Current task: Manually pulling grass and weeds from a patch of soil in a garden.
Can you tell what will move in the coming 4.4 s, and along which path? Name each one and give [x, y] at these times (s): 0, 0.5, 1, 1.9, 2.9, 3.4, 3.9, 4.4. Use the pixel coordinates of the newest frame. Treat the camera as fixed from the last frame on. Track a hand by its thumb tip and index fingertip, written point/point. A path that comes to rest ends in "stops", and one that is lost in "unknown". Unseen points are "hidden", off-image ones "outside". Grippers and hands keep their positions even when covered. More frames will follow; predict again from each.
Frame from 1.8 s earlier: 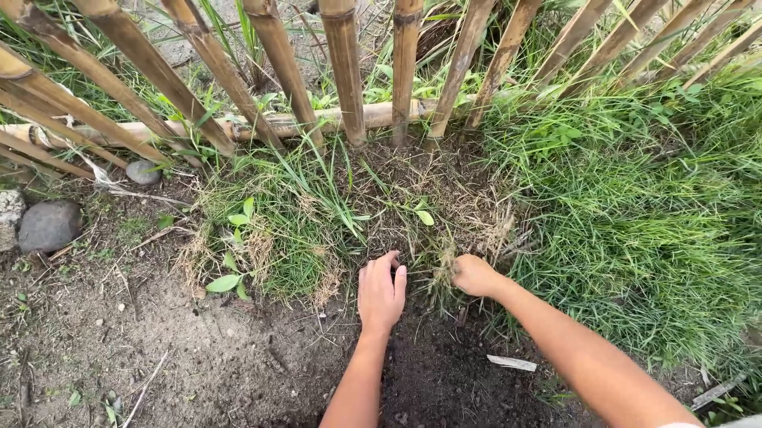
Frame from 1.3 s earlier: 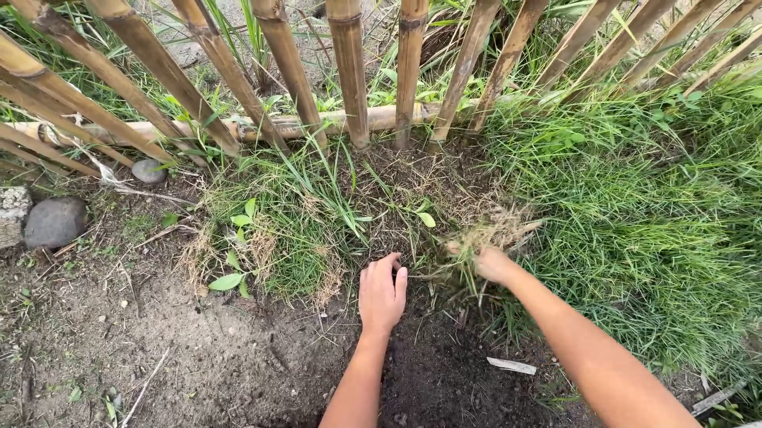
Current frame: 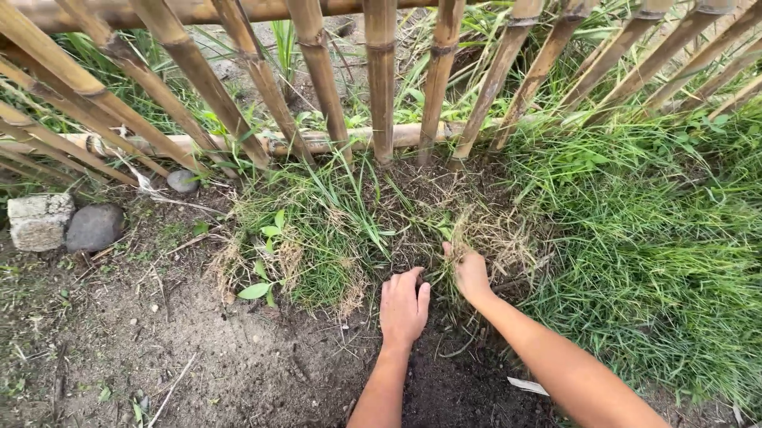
dry grass tuft with roots: [458, 244] [479, 237] [321, 230] hidden hidden hidden hidden hidden
small grass sprig: hidden hidden hidden hidden [543, 334] [540, 334] [531, 330] [483, 279]
left hand: [426, 284]/[418, 269] [424, 288]/[418, 270] [428, 300]/[419, 275] [528, 352]/[525, 309] [539, 339]/[537, 335] [534, 337]/[532, 335] [534, 327]/[525, 332] [486, 282]/[480, 282]
right hand: [443, 248]/[446, 256] [466, 236]/[468, 245] [306, 246]/[326, 229] [590, 332]/[628, 322] [585, 333]/[610, 321] [585, 333]/[610, 319] [586, 331]/[609, 317] [593, 336]/[618, 319]

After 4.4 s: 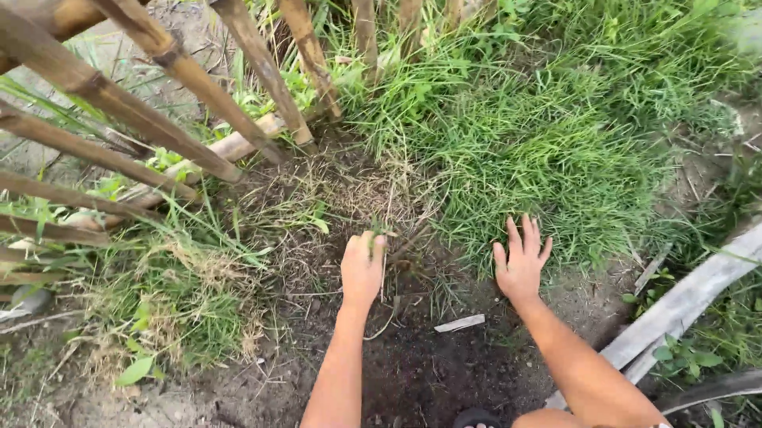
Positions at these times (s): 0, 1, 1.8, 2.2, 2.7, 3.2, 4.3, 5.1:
short dark green grass tuft: hidden [435, 261] [436, 261] [427, 270] [415, 273] [253, 274] hidden hidden
left hand: [380, 238]/[378, 239] [415, 258]/[416, 254] [413, 273]/[410, 264] [411, 268]/[410, 259] [409, 264]/[404, 255] [235, 249]/[205, 251] [356, 199]/[321, 179] [353, 198]/[320, 179]
right hand: [496, 243]/[512, 218] [444, 273]/[444, 256] [443, 254]/[454, 256] [437, 277]/[429, 255] [427, 264]/[417, 251] [268, 254]/[248, 226] [361, 128]/[407, 106] [390, 119]/[391, 127]

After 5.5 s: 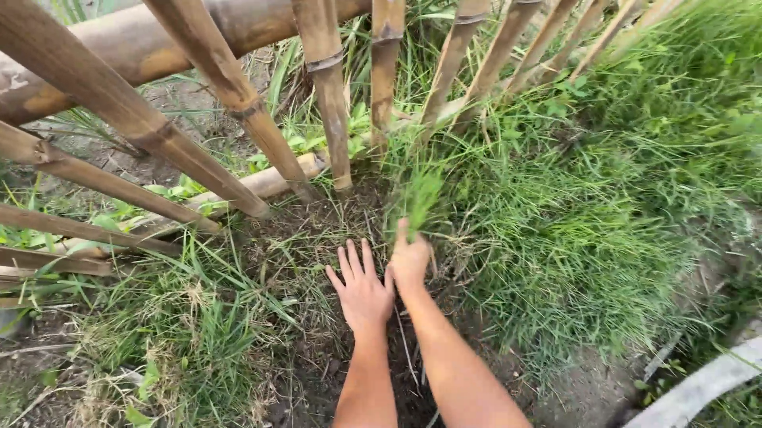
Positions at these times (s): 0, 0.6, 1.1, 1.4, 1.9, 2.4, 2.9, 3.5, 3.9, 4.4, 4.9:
long green grass clump: [419, 200] [356, 215] [356, 215] [356, 215] [356, 215] [337, 257] [341, 231] [332, 218] [332, 222] [340, 226] [274, 251]
thin green grass tuft: hidden hidden [415, 157] [415, 158] [407, 161] [391, 241] hidden hidden hidden hidden hidden
left hand: [389, 266]/[360, 240] [381, 264]/[358, 249] [388, 264]/[369, 268] [385, 265]/[364, 258] [387, 267]/[362, 249] [379, 289]/[366, 273] [363, 266]/[340, 262] [363, 270]/[339, 258] [363, 273]/[337, 259] [361, 274]/[337, 255] [298, 296]/[281, 281]
right hand: [403, 220]/[394, 238] [395, 187]/[404, 180] [400, 184]/[402, 179] [407, 191]/[409, 185] [397, 193]/[398, 193] [386, 276]/[387, 278] [382, 283]/[378, 280] [360, 198]/[373, 179] [362, 189]/[369, 194] [377, 272]/[379, 261] [302, 324]/[294, 308]

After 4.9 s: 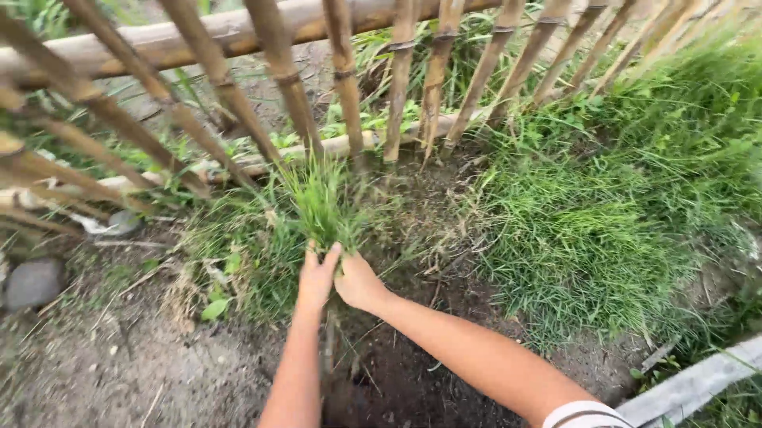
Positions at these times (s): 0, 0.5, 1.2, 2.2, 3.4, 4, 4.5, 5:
long green grass clump: [321, 208] [272, 210] hidden hidden hidden hidden hidden hidden
left hand: [336, 245]/[322, 235] [292, 252]/[249, 232] [326, 253]/[290, 233] [322, 267]/[293, 242] [326, 258]/[295, 235] [324, 259]/[295, 235] [324, 256]/[295, 233] [324, 265]/[298, 240]
right hand: [336, 266]/[331, 254] [306, 281]/[315, 224] [387, 204]/[398, 180] [287, 253]/[286, 238] [364, 207]/[357, 212] [357, 203]/[373, 179] [368, 185]/[367, 185] [297, 232]/[291, 228]

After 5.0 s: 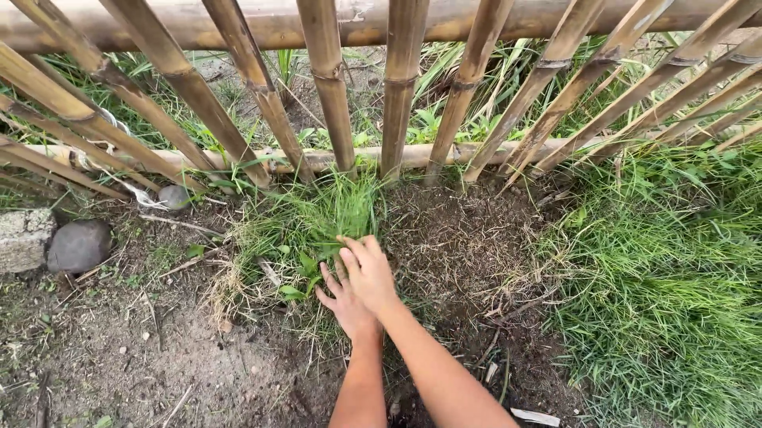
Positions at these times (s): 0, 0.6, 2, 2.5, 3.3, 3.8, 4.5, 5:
pile of grass and leafy weeds: [312, 244] [312, 244] [312, 244] [312, 244] [312, 247] [292, 244] [238, 272] [236, 268]
left hand: [370, 281]/[348, 252] [374, 277]/[345, 246] [374, 280]/[345, 251] [384, 274]/[353, 246] [315, 280]/[300, 276] [325, 267]/[315, 290] [270, 307]/[214, 301] [273, 304]/[213, 300]
right hand: [352, 247]/[345, 240] [427, 211]/[428, 205] [430, 275]/[422, 270] [438, 263]/[466, 241] [336, 274]/[348, 254] [351, 261]/[338, 253] [357, 305]/[375, 242] [337, 286]/[345, 277]

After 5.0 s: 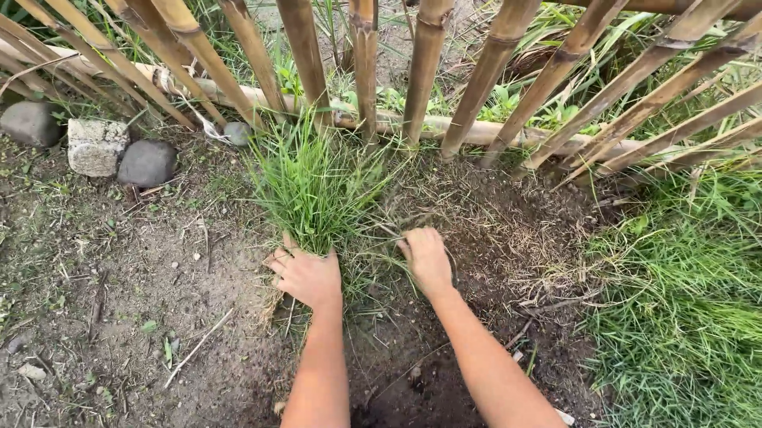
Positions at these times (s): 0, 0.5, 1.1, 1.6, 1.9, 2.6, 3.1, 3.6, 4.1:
right hand: [397, 244]/[405, 237] [392, 266]/[394, 276] [433, 248]/[433, 227] [435, 227]/[440, 234] [445, 223]/[445, 232] [405, 179]/[405, 182] [414, 169]/[414, 175] [409, 195]/[408, 195] [429, 234]/[429, 219]

